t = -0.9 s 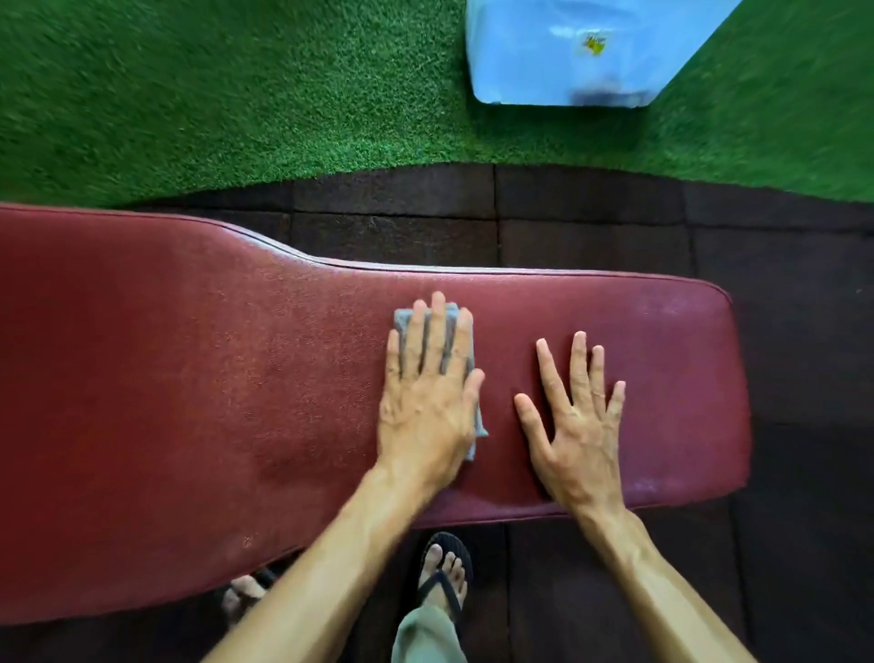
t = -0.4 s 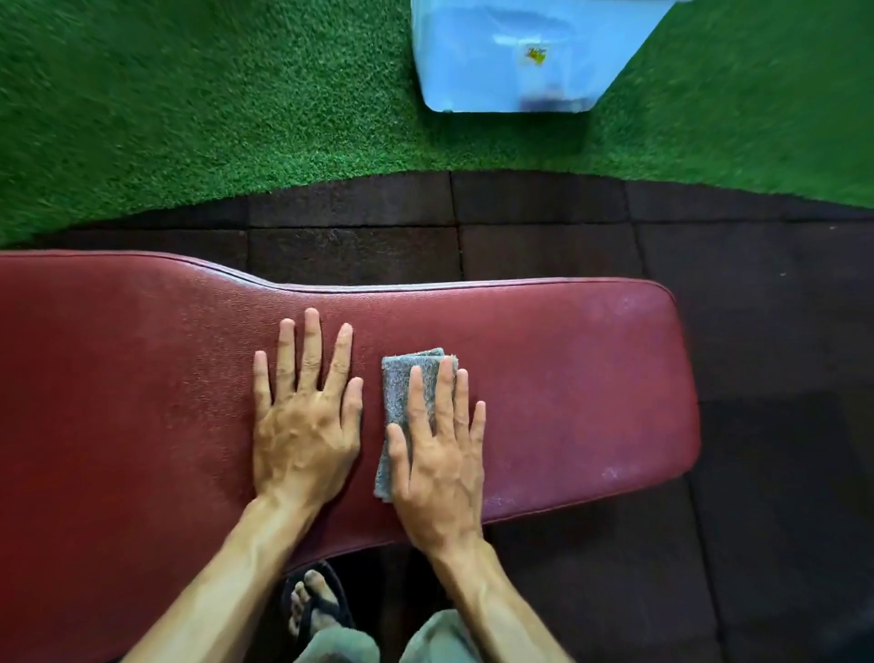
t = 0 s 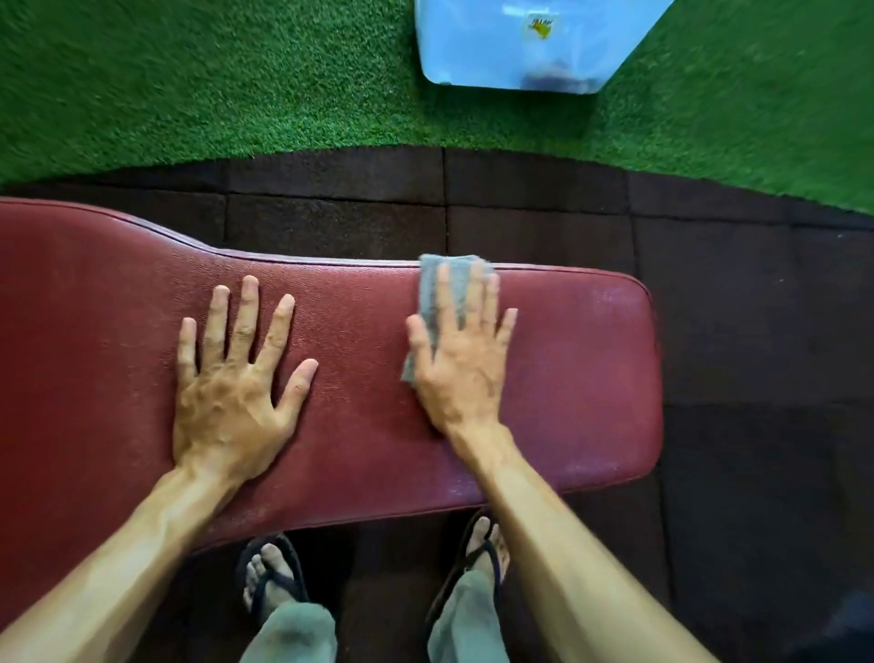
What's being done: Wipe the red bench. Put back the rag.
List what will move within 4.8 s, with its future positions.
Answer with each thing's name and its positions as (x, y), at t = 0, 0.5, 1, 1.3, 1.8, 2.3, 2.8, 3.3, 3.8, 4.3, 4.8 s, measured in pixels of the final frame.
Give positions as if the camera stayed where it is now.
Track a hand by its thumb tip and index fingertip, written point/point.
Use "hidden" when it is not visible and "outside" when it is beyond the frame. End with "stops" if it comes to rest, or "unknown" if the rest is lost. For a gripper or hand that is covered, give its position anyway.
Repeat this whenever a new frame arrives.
folded gray rag: (447, 319) (539, 338) (558, 335) (630, 371) (545, 400) (590, 463) outside outside outside outside outside
left hand: (307, 368)/(281, 303) (433, 365)/(406, 308) (471, 372)/(450, 313) (471, 371)/(451, 312) (472, 371)/(452, 313) (502, 440)/(480, 391) outside outside outside outside outside
right hand: (422, 318)/(457, 272) (514, 341)/(542, 295) (536, 340)/(556, 294) (608, 373)/(632, 330) (517, 409)/(550, 347) (593, 462)/(591, 414) outside outside outside outside outside

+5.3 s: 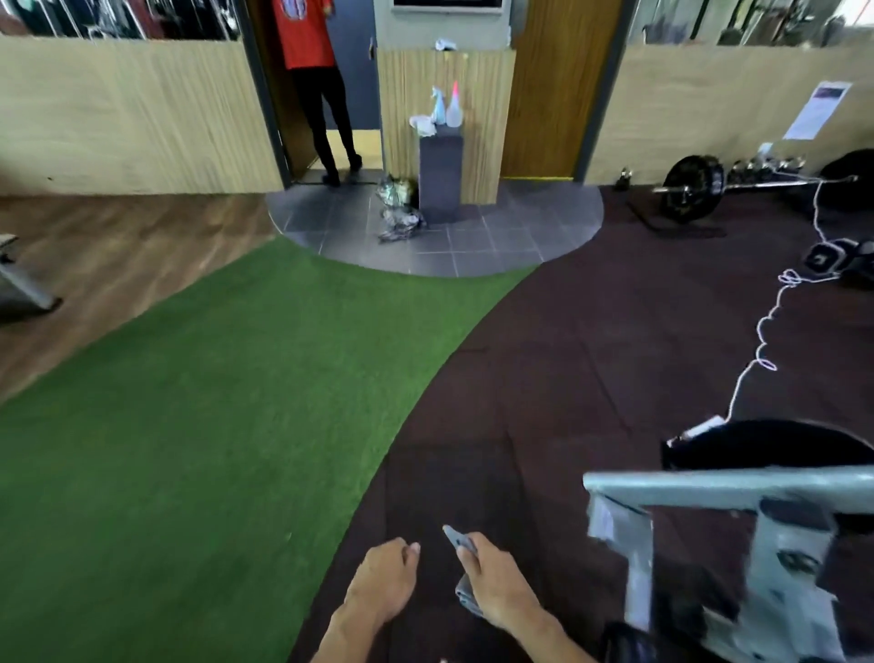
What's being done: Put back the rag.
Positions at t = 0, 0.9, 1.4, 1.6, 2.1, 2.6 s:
folded gray rag: (466, 566) (449, 225) (456, 168) (452, 152) (451, 127) (448, 107)
left hand: (416, 543)/(407, 574) (429, 215)/(425, 223) (437, 156)/(434, 164) (434, 141)/(430, 151) (433, 118)/(430, 125) (431, 106)/(429, 112)
right hand: (462, 545)/(459, 551) (448, 217)/(447, 225) (454, 160)/(454, 169) (449, 144)/(450, 152) (449, 121)/(450, 128) (445, 103)/(444, 107)

